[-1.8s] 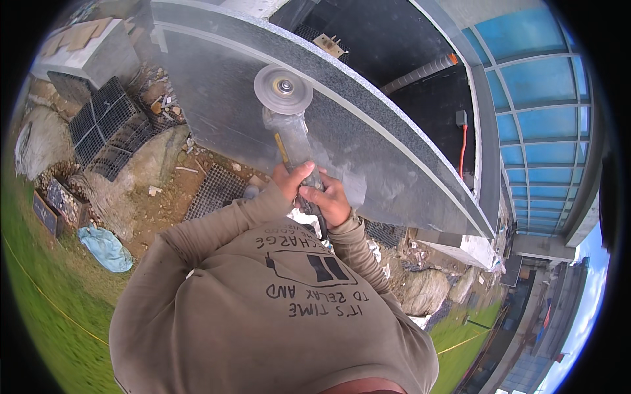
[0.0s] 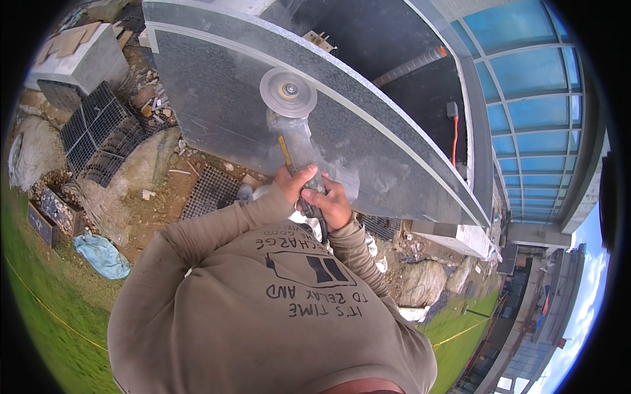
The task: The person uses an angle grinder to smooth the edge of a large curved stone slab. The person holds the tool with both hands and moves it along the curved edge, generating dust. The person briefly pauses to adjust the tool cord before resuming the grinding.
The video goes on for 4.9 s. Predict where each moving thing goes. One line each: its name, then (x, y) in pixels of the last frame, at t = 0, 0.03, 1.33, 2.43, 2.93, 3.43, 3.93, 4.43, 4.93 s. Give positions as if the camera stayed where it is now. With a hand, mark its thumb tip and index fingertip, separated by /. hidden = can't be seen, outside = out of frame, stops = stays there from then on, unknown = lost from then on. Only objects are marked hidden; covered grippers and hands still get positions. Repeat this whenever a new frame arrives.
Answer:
angle grinder: (296, 137) (295, 137) (295, 133) (289, 126) (289, 127) (299, 137) (300, 136) (292, 125) (294, 129)
left hand: (311, 166)/(319, 174) (310, 166)/(319, 174) (312, 162)/(321, 169) (307, 152)/(317, 161) (308, 154)/(317, 165) (315, 167)/(324, 173) (316, 167)/(325, 175) (307, 154)/(317, 164) (310, 157)/(319, 167)
right hand: (304, 193)/(298, 181) (304, 193)/(298, 181) (306, 189)/(300, 177) (301, 179)/(295, 170) (301, 181)/(295, 172) (310, 193)/(303, 183) (310, 193)/(303, 181) (303, 180)/(296, 170) (304, 184)/(298, 174)

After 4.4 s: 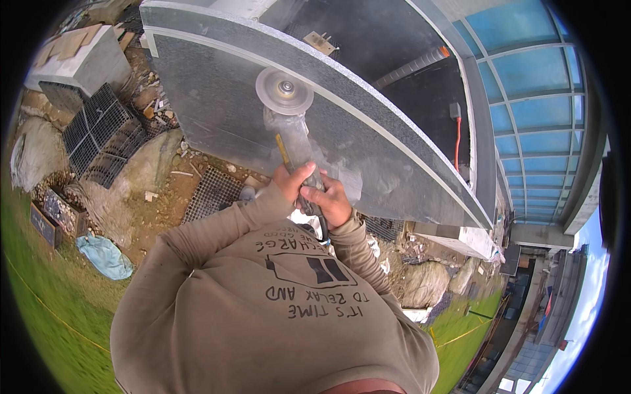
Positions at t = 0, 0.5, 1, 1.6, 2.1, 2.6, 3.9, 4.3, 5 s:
angle grinder: (293, 134) (295, 137) (304, 148) (304, 146) (296, 136) (301, 139) (303, 142) (298, 134) (309, 149)
left hand: (308, 163)/(318, 172) (311, 167)/(321, 176) (319, 177)/(330, 183) (319, 176)/(328, 183) (313, 165)/(322, 175) (316, 168)/(325, 177) (319, 173)/(327, 180) (313, 163)/(322, 172) (322, 180)/(331, 186)
right hand: (304, 189)/(298, 179) (305, 193)/(299, 183) (313, 204)/(308, 192) (313, 202)/(307, 192) (307, 191)/(302, 181) (309, 195)/(303, 184) (313, 198)/(306, 190) (308, 189)/(301, 177) (316, 204)/(310, 195)

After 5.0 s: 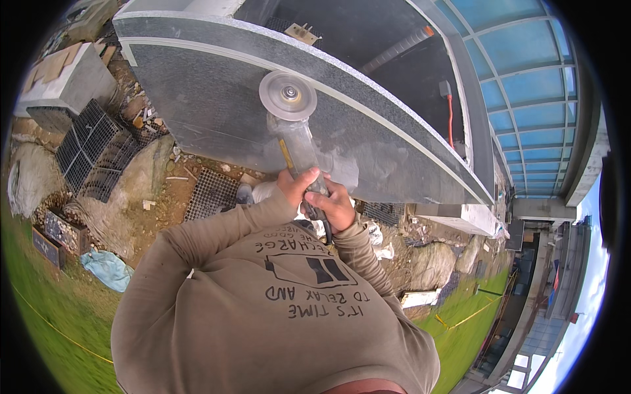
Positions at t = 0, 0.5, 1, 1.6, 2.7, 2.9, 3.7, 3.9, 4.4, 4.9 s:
angle grinder: (297, 140) (298, 139) (289, 129) (296, 137) (285, 125) (256, 116) (147, 188) (150, 180) (174, 195) (184, 266)
black power cord: (327, 231) (327, 231) (327, 231) (327, 231) (327, 231) (327, 231) hidden hidden hidden (353, 295)
left hand: (313, 169)/(323, 175) (315, 169)/(324, 174) (306, 157)/(317, 165) (314, 163)/(325, 171) (301, 150)/(314, 159) (275, 139)/(294, 147) (154, 202)/(167, 184) (154, 204)/(166, 186) (169, 207)/(183, 191) (178, 272)/(189, 237)
right hand: (309, 195)/(302, 186) (309, 194)/(303, 181) (303, 183)/(297, 177) (309, 191)/(302, 180) (299, 179)/(293, 173) (276, 170)/(271, 165) (167, 230)/(174, 210) (167, 217)/(181, 197) (202, 266)/(201, 237) (364, 278)/(369, 268)

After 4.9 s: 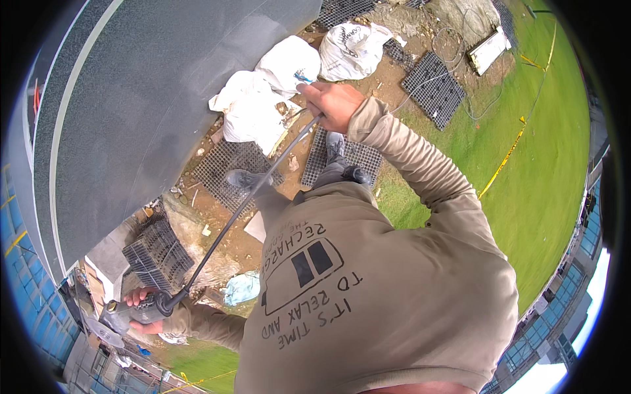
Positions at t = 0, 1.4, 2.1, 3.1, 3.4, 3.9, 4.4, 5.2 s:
angle grinder: (134, 314) (167, 305) (174, 252) (138, 162) (100, 165) (93, 179) (85, 180) (81, 182)
black power cord: (252, 194) (360, 125) (303, 86) (108, 138) stops
left hand: (129, 323)/(123, 301) (167, 305)/(167, 286) (180, 261)/(173, 228) (152, 140)/(159, 126) (107, 142)/(113, 135) (101, 152)/(107, 136) (85, 165)/(90, 151) (81, 169)/(87, 153)
right hand: (316, 113)/(306, 97) (512, 8)/(520, 19) outside (199, 85)/(187, 89) (138, 131)/(129, 125) (128, 140)/(107, 136) (110, 147)/(96, 141) (101, 153)/(92, 146)

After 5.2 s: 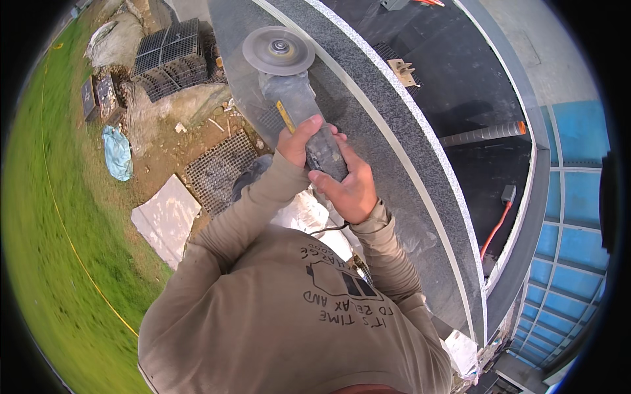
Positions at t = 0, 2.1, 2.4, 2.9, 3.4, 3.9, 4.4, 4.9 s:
angle grinder: (298, 102) (298, 90) (301, 100) (302, 106) (296, 96) (288, 87) (290, 85) (295, 102)
left hand: (314, 117)/(325, 124) (309, 101)/(323, 112) (313, 113)/(329, 124) (317, 124)/(328, 124) (312, 111)/(322, 116) (304, 96)/(315, 106) (302, 95)/(315, 106) (310, 117)/(319, 121)
right hand: (315, 176)/(329, 137) (312, 156)/(324, 119) (317, 171)/(330, 132) (318, 180)/(332, 141) (313, 166)/(326, 131) (304, 151)/(318, 119) (305, 150)/(318, 119) (313, 174)/(329, 136)

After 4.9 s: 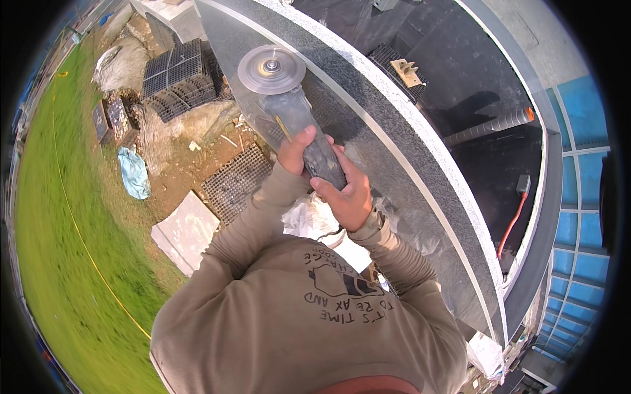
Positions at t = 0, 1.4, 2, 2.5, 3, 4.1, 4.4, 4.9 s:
angle grinder: (293, 114) (286, 98) (301, 115) (309, 125) (303, 116) (297, 111) (303, 119) (311, 129)
left hand: (308, 127)/(320, 131) (300, 103)/(318, 116) (317, 125)/(333, 135) (329, 137)/(340, 144) (321, 129)/(332, 136) (310, 119)/(327, 132) (316, 128)/(334, 141) (325, 140)/(342, 151)
right hand: (316, 183)/(329, 144) (310, 157)/(320, 125) (332, 180)/(340, 146) (340, 191)/(347, 153) (334, 182)/(343, 147) (318, 177)/(330, 142) (327, 186)/(338, 150) (334, 201)/(345, 164)

